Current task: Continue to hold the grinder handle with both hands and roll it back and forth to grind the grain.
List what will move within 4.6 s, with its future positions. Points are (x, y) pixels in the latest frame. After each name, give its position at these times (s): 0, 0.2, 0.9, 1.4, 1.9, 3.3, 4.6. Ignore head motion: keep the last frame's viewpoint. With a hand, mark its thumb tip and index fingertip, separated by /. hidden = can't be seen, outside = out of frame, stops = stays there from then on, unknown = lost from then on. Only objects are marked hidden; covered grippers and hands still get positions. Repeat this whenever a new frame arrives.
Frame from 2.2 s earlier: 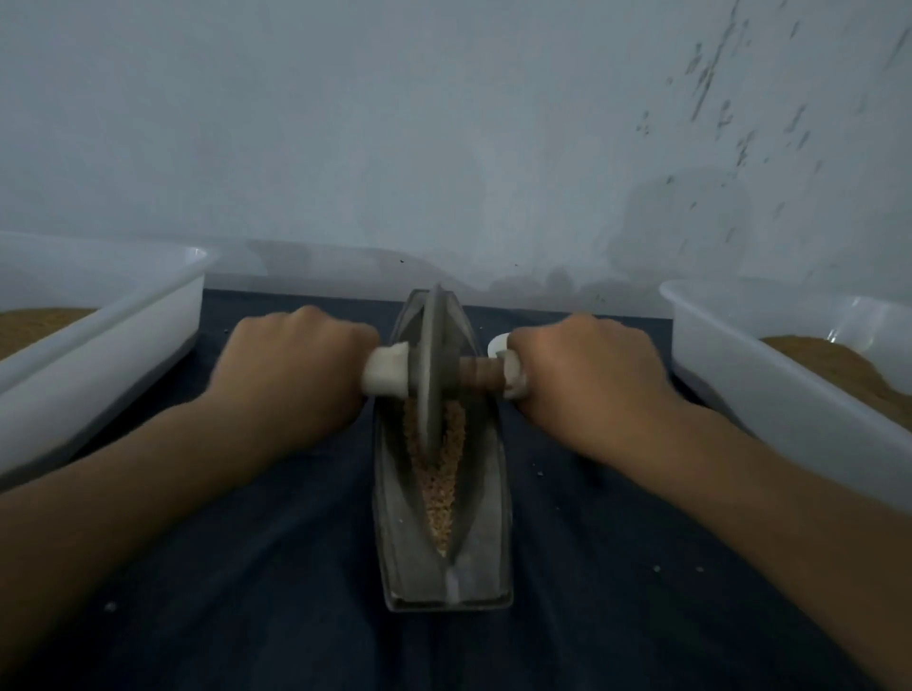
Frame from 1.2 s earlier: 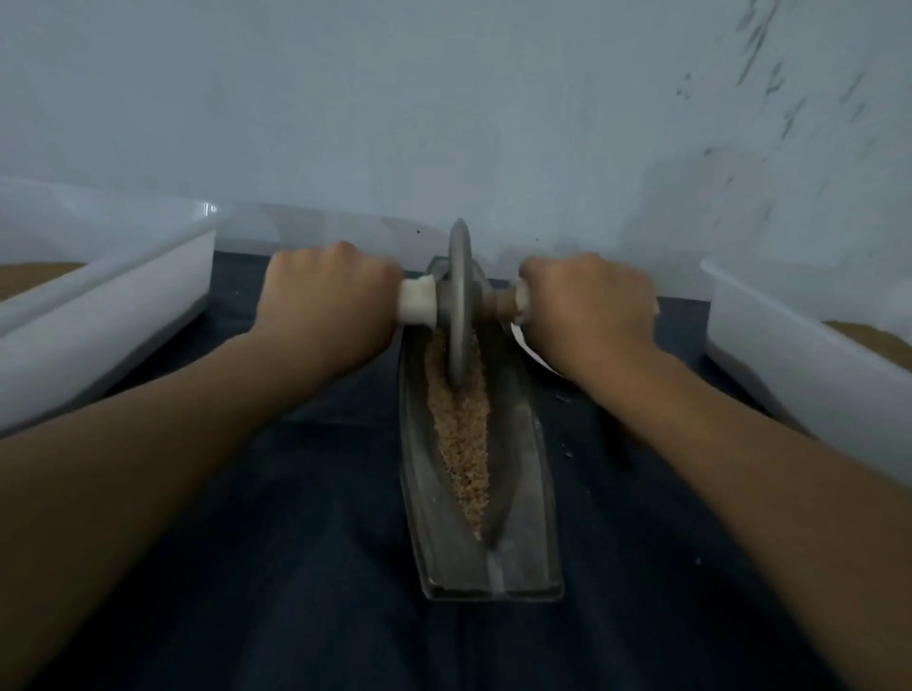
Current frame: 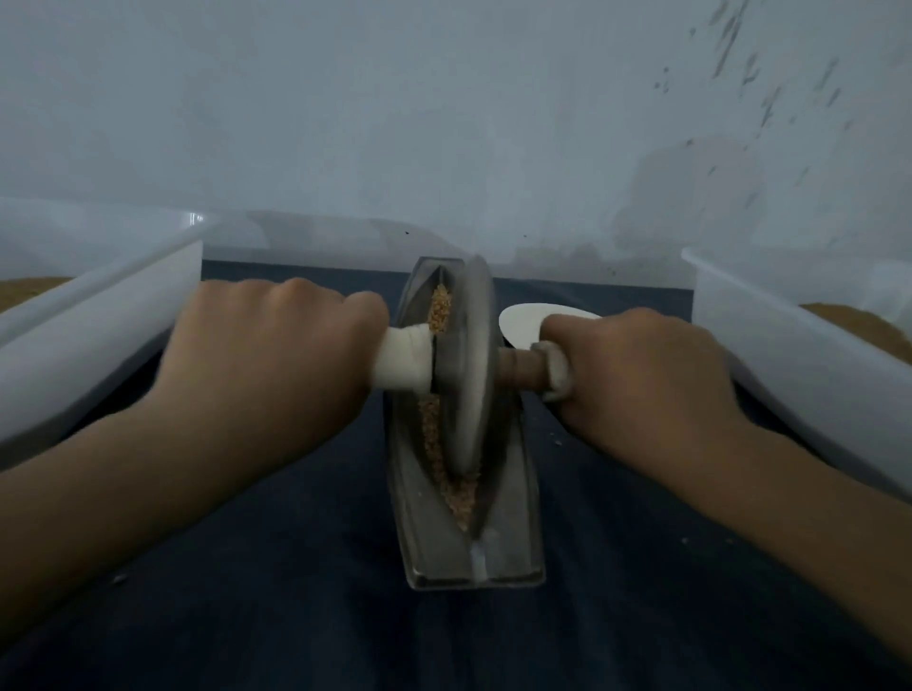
metal grinding wheel with taped handles: (472, 365) (443, 289) (456, 291) (455, 326) (465, 381) (458, 352) (469, 370)
left hand: (322, 362)/(316, 350) (369, 297)/(357, 292) (368, 284)/(364, 282) (344, 327)/(351, 320) (318, 395)/(316, 368) (340, 352)/(340, 333) (319, 363)/(327, 348)
right hand: (564, 375)/(582, 362) (525, 289)/(520, 285) (526, 298)/(528, 300) (543, 345)/(555, 335) (570, 379)/(595, 370) (548, 357)/(561, 349) (563, 394)/(587, 370)

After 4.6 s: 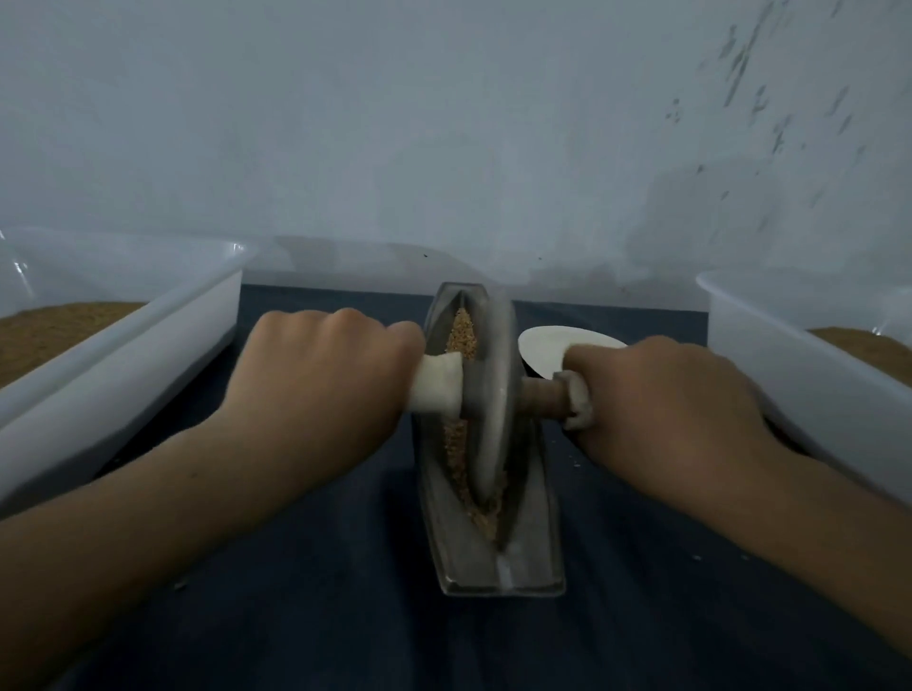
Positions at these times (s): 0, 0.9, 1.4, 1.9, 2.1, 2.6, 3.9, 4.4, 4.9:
metal grinding wheel with taped handles: (493, 393) (456, 315) (466, 357) (492, 407) (472, 329) (493, 401) (490, 384) (495, 394) (488, 350)
left hand: (353, 386)/(363, 373) (392, 324)/(384, 321) (365, 373)/(365, 364) (345, 415)/(344, 390) (395, 330)/(390, 321) (351, 405)/(356, 381) (372, 372)/(378, 357) (356, 390)/(360, 376) (381, 351)/(385, 342)
right hand: (583, 417)/(605, 394) (544, 307)/(538, 304) (561, 356)/(568, 348) (598, 418)/(616, 399) (546, 321)/(549, 326) (592, 413)/(615, 396) (570, 392)/(588, 379) (583, 409)/(604, 395) (557, 365)/(567, 359)

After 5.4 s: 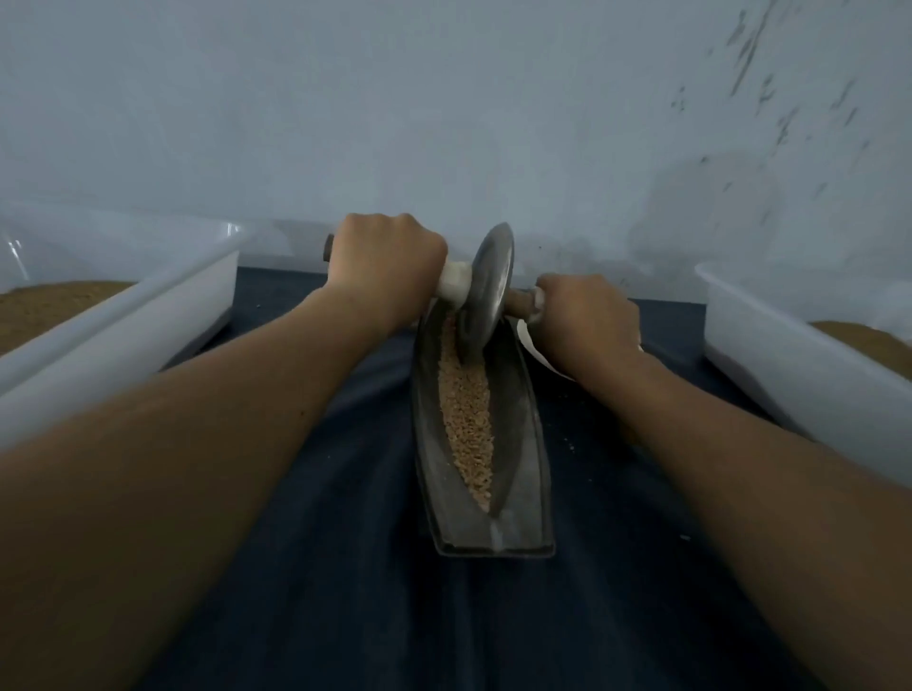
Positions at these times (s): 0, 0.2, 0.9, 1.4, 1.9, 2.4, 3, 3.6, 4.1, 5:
metal grinding wheel with taped handles: (487, 291) (475, 344) (499, 383) (474, 321) (479, 302) (462, 338) (468, 350) (465, 366) (488, 380) (474, 294)
left hand: (401, 265)/(408, 266) (387, 341)/(385, 333) (354, 381)/(355, 359) (396, 309)/(392, 303) (398, 289)/(398, 290) (372, 345)/(370, 338) (369, 355)/(369, 346) (345, 388)/(346, 371) (356, 379)/(357, 360) (394, 295)/(390, 289)
right hand: (538, 303)/(542, 312) (561, 365)/(579, 352) (586, 408)/(611, 385) (544, 330)/(553, 327) (543, 305)/(544, 306) (556, 343)/(557, 333) (556, 354)/(559, 344) (568, 364)/(566, 353) (572, 377)/(587, 361) (545, 298)/(540, 290)

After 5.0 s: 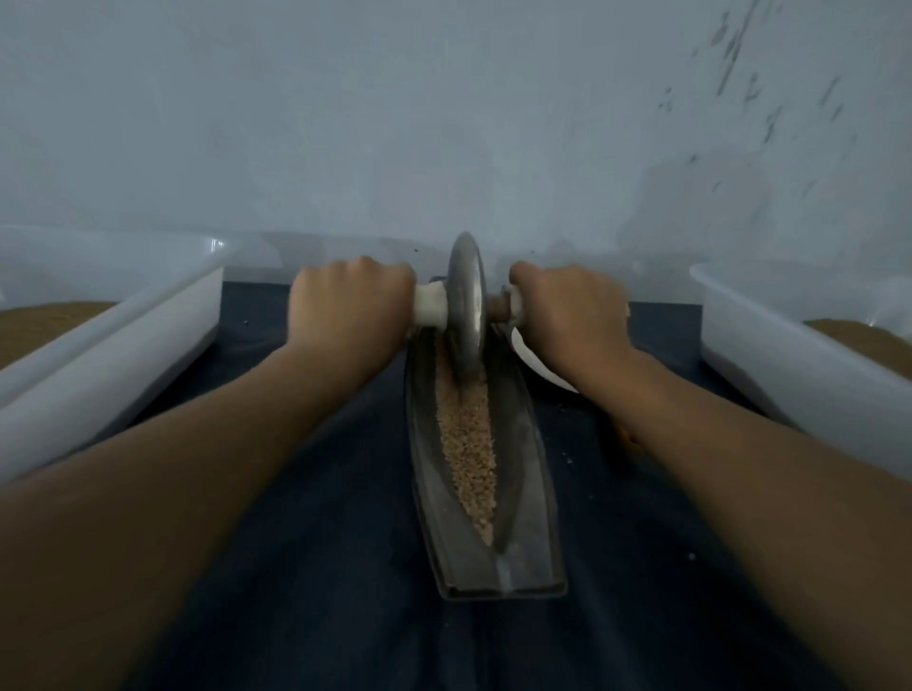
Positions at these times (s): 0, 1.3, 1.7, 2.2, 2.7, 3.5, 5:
metal grinding wheel with taped handles: (466, 305) (476, 304) (470, 378) (485, 400) (472, 372) (475, 384) (462, 303)
left hand: (384, 308)/(379, 302) (395, 287)/(397, 285) (345, 383)/(350, 366) (336, 413)/(341, 392) (361, 389)/(360, 371) (348, 380)/(349, 370) (390, 306)/(384, 298)
right hand: (538, 306)/(533, 298) (534, 317)/(534, 312) (568, 379)/(566, 360) (590, 421)/(596, 385) (568, 395)/(573, 375) (574, 393)/(577, 371) (539, 308)/(527, 302)

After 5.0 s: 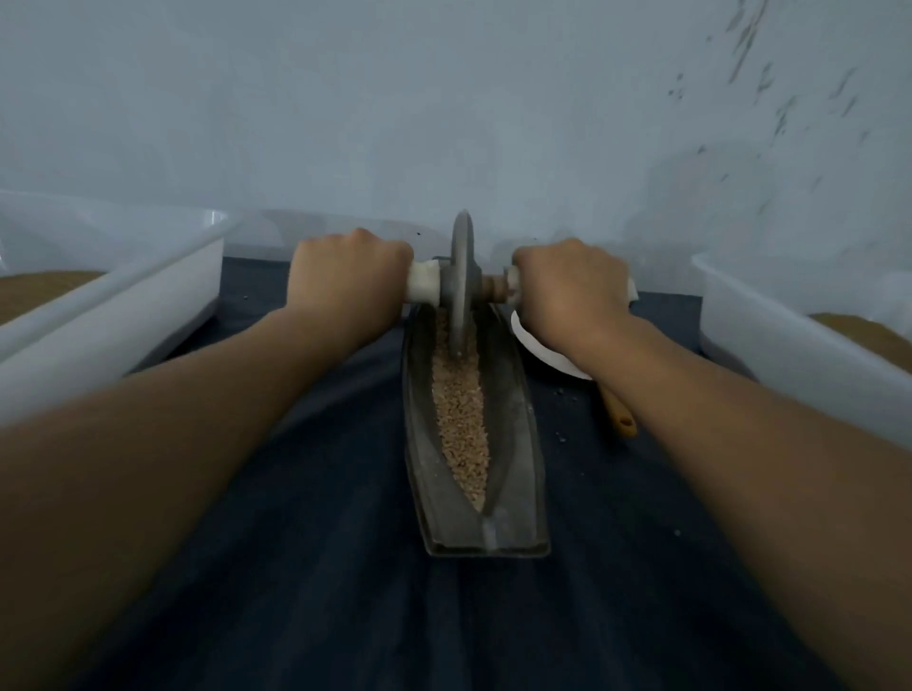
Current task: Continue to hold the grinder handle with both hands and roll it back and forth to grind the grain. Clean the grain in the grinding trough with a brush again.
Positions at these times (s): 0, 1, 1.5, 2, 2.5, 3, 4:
metal grinding wheel with taped handles: (462, 284) (450, 297) (383, 233) (341, 218) (343, 217) (349, 218) (359, 223)
small orange-handled brush: (617, 409) (617, 409) (617, 409) (604, 364) (550, 220) (474, 265) (493, 256)
left hand: (390, 284)/(384, 275) (373, 307)/(369, 309) (365, 299)/(356, 295) (354, 290)/(336, 287) (354, 292)/(339, 292) (357, 292)/(340, 288) (364, 292)/(346, 291)
right hand: (539, 290)/(527, 284) (523, 305)/(497, 280) (595, 297)/(599, 307) (601, 388)/(615, 386) (556, 216)/(550, 222) (472, 265)/(474, 261) (495, 219)/(501, 258)

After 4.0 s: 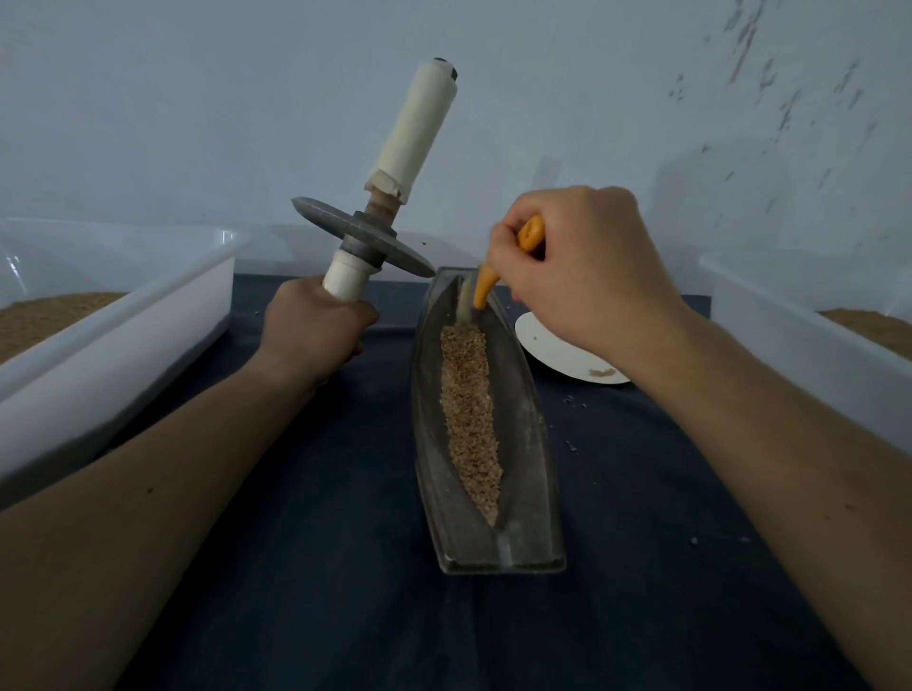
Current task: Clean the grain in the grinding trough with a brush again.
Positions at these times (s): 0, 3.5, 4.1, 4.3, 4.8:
small orange-handled brush: (493, 271) (504, 241) (473, 295) (477, 310) (483, 318)
right hand: (498, 229)/(505, 267) (502, 135)/(520, 187) (481, 229)/(498, 271) (482, 244)/(506, 283) (481, 257)/(505, 298)

